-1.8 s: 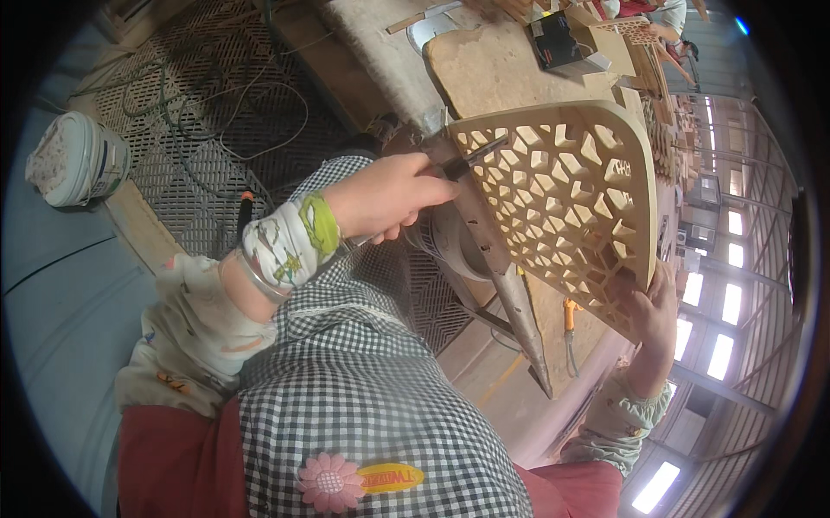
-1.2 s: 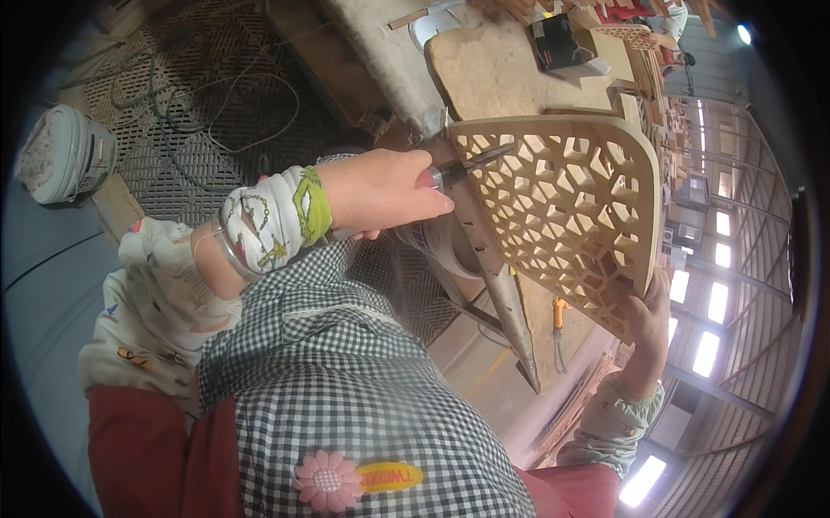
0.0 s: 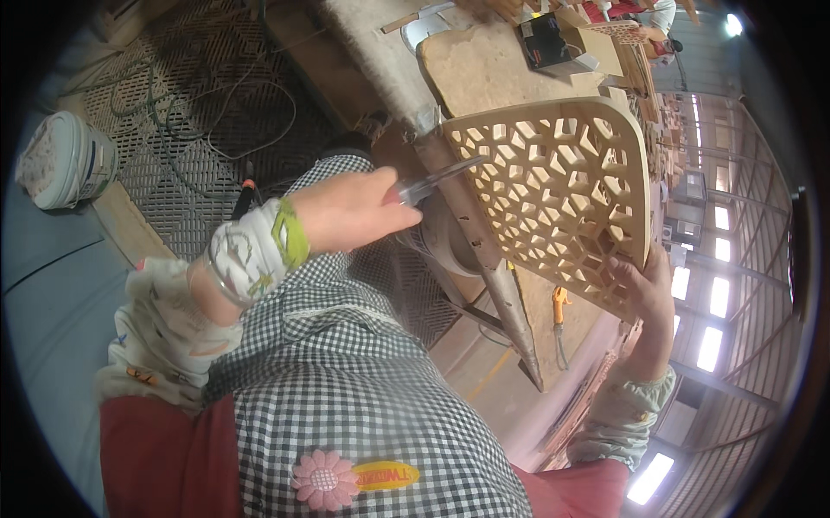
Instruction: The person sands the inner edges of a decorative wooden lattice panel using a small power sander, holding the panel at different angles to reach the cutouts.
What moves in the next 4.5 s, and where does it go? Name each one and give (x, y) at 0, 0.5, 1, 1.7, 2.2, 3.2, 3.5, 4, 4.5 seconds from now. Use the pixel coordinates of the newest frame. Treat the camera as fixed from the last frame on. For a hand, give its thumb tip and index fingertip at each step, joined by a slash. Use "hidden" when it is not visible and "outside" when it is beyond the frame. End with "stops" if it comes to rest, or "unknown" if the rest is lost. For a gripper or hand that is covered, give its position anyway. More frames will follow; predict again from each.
small handheld power sander: (406, 193) (430, 165) (427, 156) (423, 157) (421, 160) (424, 179) (434, 164) (424, 162) (432, 169)
left hand: (415, 214)/(381, 203) (427, 187)/(405, 169) (425, 181)/(405, 162) (428, 180)/(398, 172) (418, 185)/(396, 165) (419, 203)/(403, 180) (429, 187)/(419, 164) (426, 182)/(403, 164) (427, 192)/(408, 171)
right hand: (610, 257)/(609, 235) (606, 186)/(597, 145) (606, 185)/(592, 143) (609, 189)/(597, 147) (611, 187)/(599, 144) (607, 179)/(601, 149) (607, 179)/(603, 152) (616, 193)/(600, 156) (613, 183)/(603, 147)

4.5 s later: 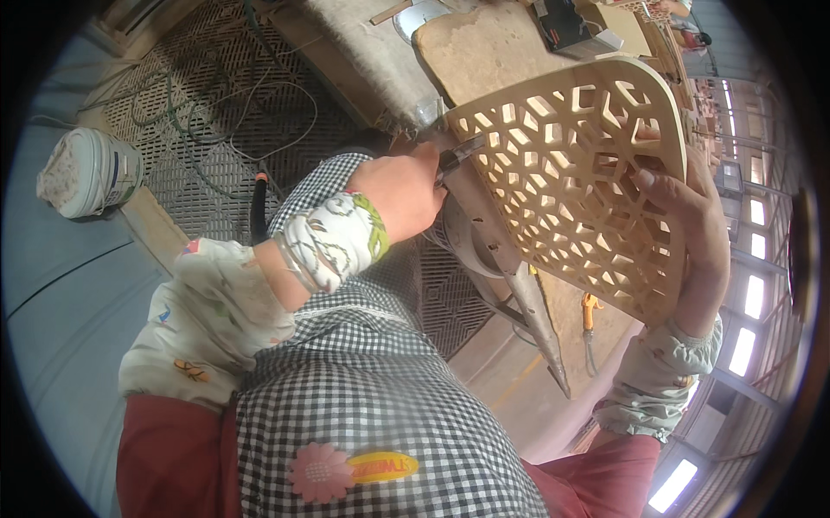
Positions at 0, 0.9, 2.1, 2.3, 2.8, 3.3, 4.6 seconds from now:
small handheld power sander: (441, 164) (426, 151) (449, 171) (441, 177) (442, 172) (413, 197) (421, 177)
left hand: (436, 190)/(415, 167) (419, 173)/(403, 154) (461, 184)/(446, 193) (452, 194)/(437, 198) (457, 191)/(432, 191) (420, 214)/(399, 196) (424, 196)/(402, 188)
right hand: (642, 178)/(630, 133) (639, 169)/(632, 136) (647, 193)/(631, 142) (650, 190)/(640, 146) (654, 191)/(632, 139) (651, 186)/(640, 142) (641, 174)/(632, 138)

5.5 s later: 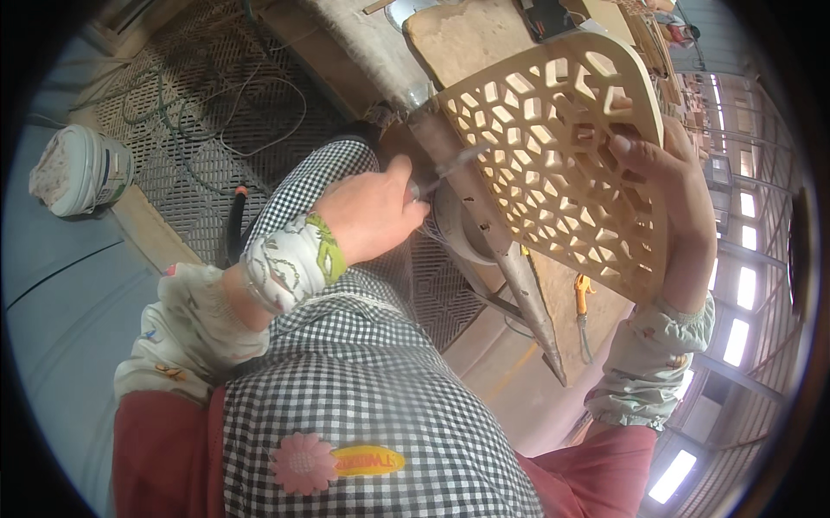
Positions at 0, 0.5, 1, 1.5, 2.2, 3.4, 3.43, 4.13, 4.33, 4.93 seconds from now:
wooden lattice panel: (568, 161) (576, 170) (576, 170) (577, 164) (568, 163) (571, 169) (573, 170) (571, 167) (574, 170) (576, 185)
small handheld power sander: (418, 186) (450, 160) (439, 160) (438, 157) (438, 172) (417, 159) (417, 161) (419, 189) (413, 180) (437, 164)
left hand: (416, 207)/(391, 183) (444, 187)/(430, 158) (436, 184)/(416, 157) (451, 180)/(439, 169) (445, 197)/(420, 181) (420, 180)/(401, 160) (422, 181)/(403, 163) (420, 204)/(396, 179) (410, 201)/(393, 172) (432, 186)/(416, 163)
right hand: (615, 132)/(612, 112) (610, 130)/(593, 109) (607, 132)/(590, 110) (610, 132)/(595, 109) (616, 131)/(603, 110) (604, 114)/(590, 92) (604, 114)/(591, 92) (614, 120)/(603, 113) (609, 121)/(597, 112) (617, 133)/(604, 113)

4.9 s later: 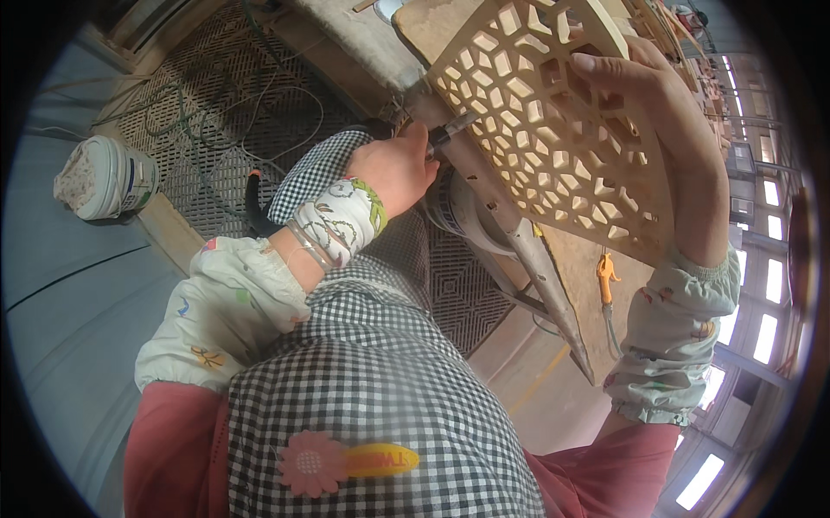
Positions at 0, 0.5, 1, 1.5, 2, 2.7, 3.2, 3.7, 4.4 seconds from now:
wooden lattice panel: (555, 126) (550, 111) (549, 109) (549, 107) (541, 94) (538, 94) (557, 117) (557, 122) (552, 111)
small handheld power sander: (432, 141) (430, 152) (447, 149) (435, 156) (431, 151) (412, 174) (430, 166) (447, 154) (444, 155)
left hand: (429, 164)/(411, 142) (432, 172)/(415, 153) (441, 175)/(427, 151) (437, 182)/(417, 162) (436, 153)/(407, 185) (425, 187)/(419, 194) (430, 183)/(409, 151) (459, 169)/(438, 153) (458, 163)/(440, 178)

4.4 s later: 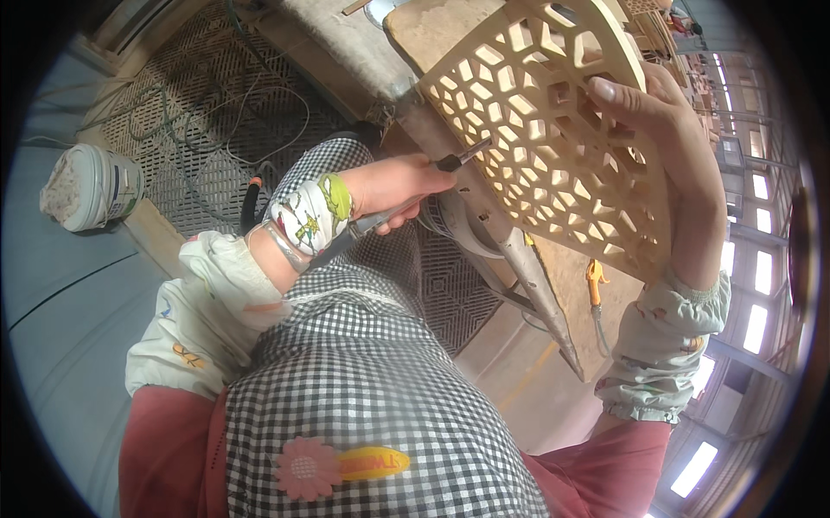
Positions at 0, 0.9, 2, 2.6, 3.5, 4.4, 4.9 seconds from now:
small handheld power sander: (438, 168) (447, 162) (457, 167) (450, 166) (430, 189) (465, 154) (455, 154)
left hand: (453, 177)/(434, 191) (463, 186)/(437, 192) (458, 198)/(426, 176) (452, 203)/(443, 175) (428, 219)/(400, 194) (462, 189)/(436, 160) (456, 186)/(421, 161)
right hand: (586, 82)/(581, 71) (594, 83)/(594, 69) (565, 70)/(569, 102) (567, 66)/(559, 77) (577, 67)/(574, 77) (558, 71)/(554, 78) (567, 67)/(569, 93)

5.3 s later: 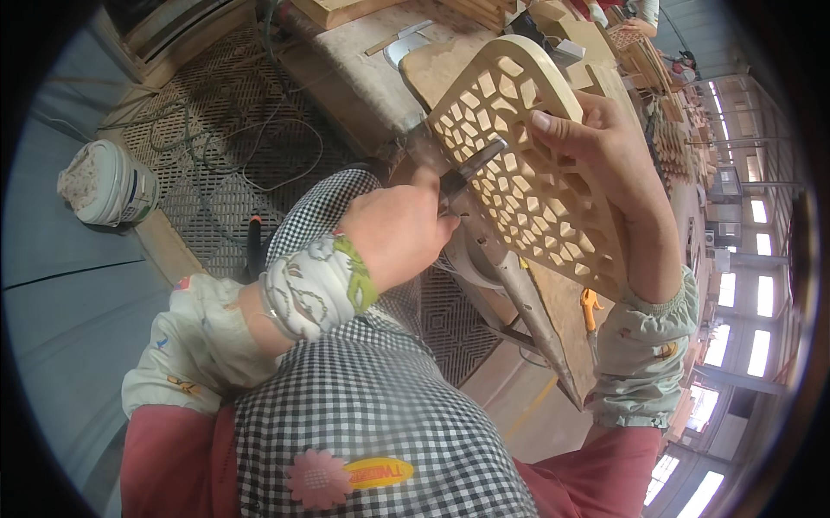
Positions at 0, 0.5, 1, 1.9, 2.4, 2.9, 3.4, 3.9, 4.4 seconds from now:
small handheld power sander: (447, 186) (448, 175) (441, 179) (412, 205) (440, 177) (421, 191) (447, 181) (459, 182) (438, 195)
left hand: (446, 219)/(417, 191) (446, 203)/(416, 176) (445, 201)/(417, 180) (412, 228)/(396, 204) (442, 185)/(432, 197) (423, 206)/(402, 219) (443, 194)/(434, 210) (459, 203)/(445, 194) (444, 212)/(419, 214)
right hand: (521, 109)/(526, 123) (529, 114)/(538, 132) (525, 111)/(532, 125) (611, 192)/(611, 205) (603, 203)/(612, 246) (591, 205)/(605, 250) (582, 210)/(598, 250) (590, 214)/(599, 253) (595, 216)/(603, 256)

